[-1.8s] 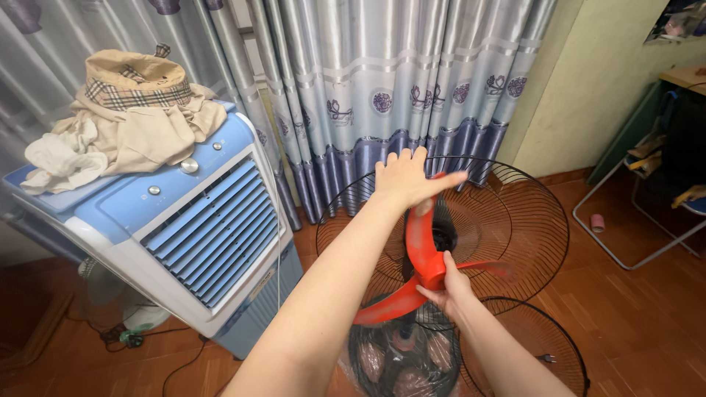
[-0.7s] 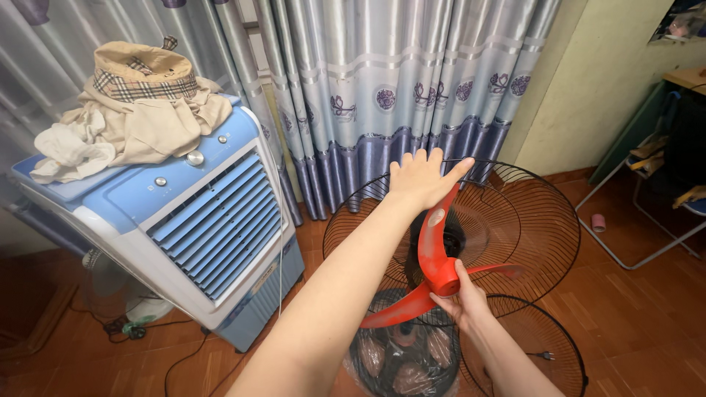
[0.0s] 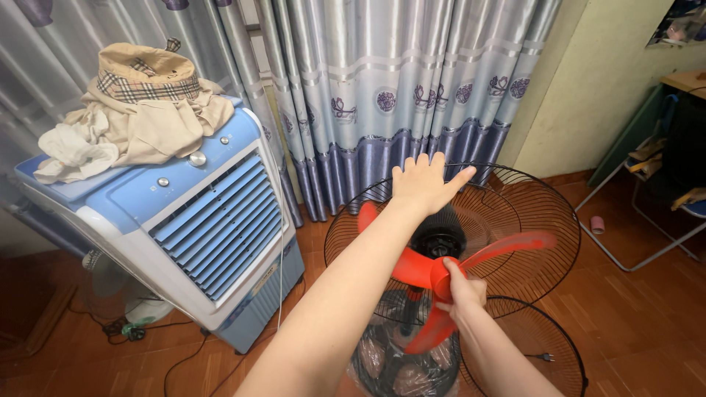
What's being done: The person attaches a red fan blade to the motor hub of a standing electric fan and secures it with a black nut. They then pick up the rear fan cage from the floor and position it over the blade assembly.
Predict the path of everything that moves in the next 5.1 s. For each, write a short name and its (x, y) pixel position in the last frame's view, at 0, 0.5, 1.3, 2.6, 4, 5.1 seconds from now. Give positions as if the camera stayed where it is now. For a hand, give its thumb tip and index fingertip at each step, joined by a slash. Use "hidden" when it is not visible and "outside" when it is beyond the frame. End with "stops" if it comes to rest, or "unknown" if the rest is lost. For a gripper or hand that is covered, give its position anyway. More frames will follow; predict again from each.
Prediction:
red three-blade fan propeller: (443, 278) (443, 279) (444, 280) (448, 288) (460, 289) (454, 275)
left hand: (473, 173)/(438, 158) (473, 173)/(439, 157) (471, 177)/(441, 157) (415, 273)/(417, 288) (440, 272)/(442, 278) (455, 293)/(446, 273)
right hand: (444, 259)/(455, 278) (443, 259)/(457, 274) (451, 262)/(455, 271) (469, 273)/(450, 281) (486, 271)/(463, 280) (473, 271)/(455, 279)

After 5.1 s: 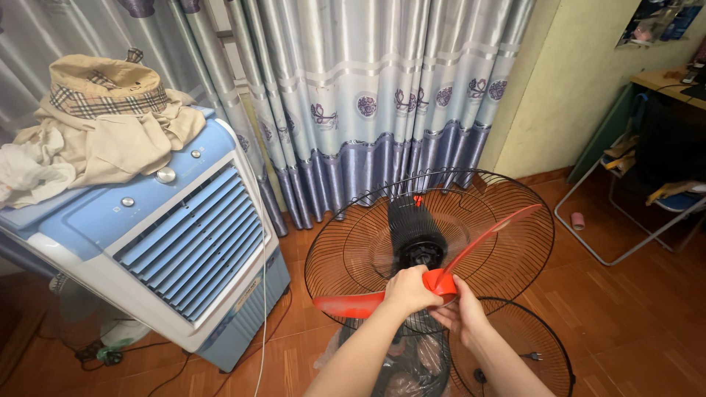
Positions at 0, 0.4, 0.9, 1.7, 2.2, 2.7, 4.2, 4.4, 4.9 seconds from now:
red three-blade fan propeller: (438, 283) (435, 286) (433, 287) (438, 288) (435, 285) (434, 284) (428, 271) stops
left hand: (440, 303)/(430, 282) (439, 302)/(428, 285) (436, 302)/(431, 281) (437, 305)/(432, 285) (433, 303)/(430, 283) (431, 299)/(429, 280) (435, 285)/(422, 258) stops
right hand: (457, 278)/(440, 286) (451, 276)/(440, 288) (447, 279)/(442, 287) (462, 284)/(454, 290) (459, 282)/(451, 287) (459, 278)/(452, 284) (445, 262)/(432, 273) (447, 264)/(430, 274) (447, 264)/(438, 275)

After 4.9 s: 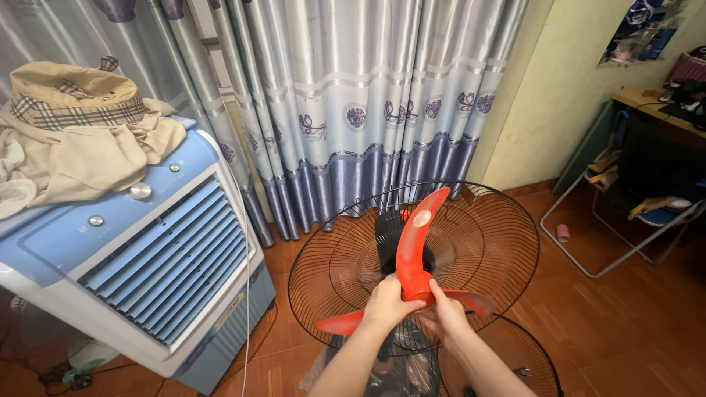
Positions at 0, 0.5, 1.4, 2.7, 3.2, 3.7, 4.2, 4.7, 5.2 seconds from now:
left hand: (423, 307)/(407, 279) (424, 308)/(408, 279) (398, 292)/(404, 285) (407, 282)/(410, 281) (412, 286)/(400, 277) (415, 291)/(398, 286) (412, 292)/(399, 289) (404, 292)/(397, 284) (406, 291)/(399, 285)
right hand: (434, 281)/(425, 291) (429, 305)/(427, 267) (413, 306)/(412, 278) (414, 310)/(407, 279) (413, 313)/(410, 277) (419, 315)/(414, 281) (418, 318)/(415, 284) (421, 313)/(417, 285) (427, 310)/(423, 290)

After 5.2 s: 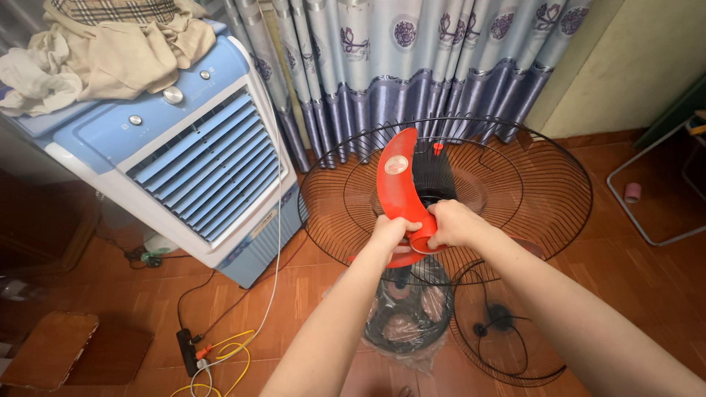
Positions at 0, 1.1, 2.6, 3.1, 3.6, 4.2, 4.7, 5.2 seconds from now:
left hand: (416, 224)/(412, 218) (438, 220)/(433, 232) (440, 221)/(426, 236) (441, 220)/(423, 233) (444, 217)/(425, 228) (442, 225)/(420, 232) (440, 225)/(416, 231) (433, 219)/(422, 238)
right hand: (433, 246)/(435, 226) (429, 246)/(425, 218) (423, 240)/(420, 211) (427, 244)/(421, 214) (427, 240)/(426, 211) (425, 241)/(422, 207) (483, 189)/(470, 173) (476, 88)/(474, 92)

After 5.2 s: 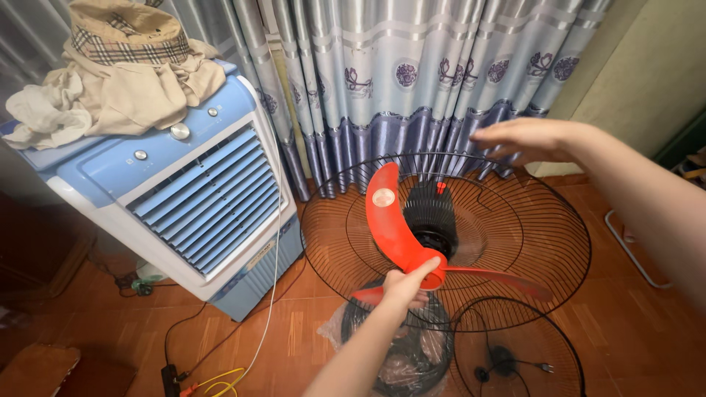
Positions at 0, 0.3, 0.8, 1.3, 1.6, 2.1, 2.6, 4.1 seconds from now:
left hand: (436, 260)/(424, 277) (444, 262)/(427, 273) (450, 266)/(425, 270) (445, 262)/(429, 272) (442, 264)/(425, 273) (440, 264)/(424, 276) (440, 263)/(426, 273) (436, 289)/(418, 260)
right hand: (478, 134)/(475, 135) (455, 167)/(459, 159) (454, 168)/(458, 160) (456, 172)/(460, 161) (456, 174)/(460, 162) (459, 174)/(464, 163) (459, 176)/(464, 166) (445, 291)/(446, 249)

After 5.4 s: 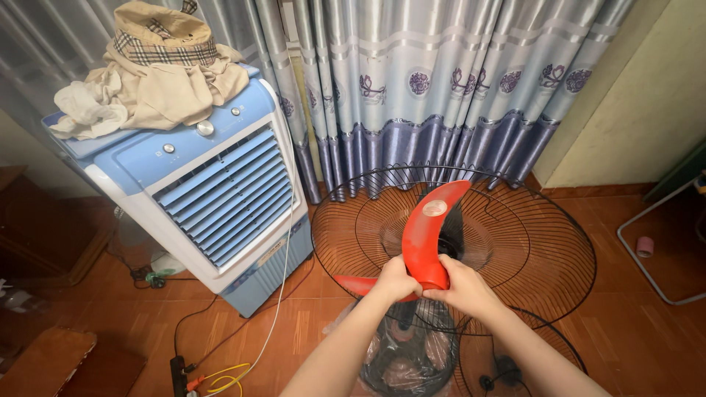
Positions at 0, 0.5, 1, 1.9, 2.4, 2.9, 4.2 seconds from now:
red three-blade fan propeller: (429, 276) (437, 281) (436, 284) (442, 288) (443, 283) (444, 276) (439, 270)
left hand: (421, 292)/(421, 264) (426, 299)/(429, 268) (430, 299)/(430, 272) (433, 301)/(440, 277) (437, 297)/(438, 274) (436, 287)/(439, 263) (429, 282)/(429, 247)
right hand: (426, 294)/(431, 261) (432, 302)/(437, 259) (432, 303)/(440, 267) (437, 306)/(451, 268) (441, 304)/(447, 267) (441, 297)/(448, 261) (441, 282)/(458, 252)

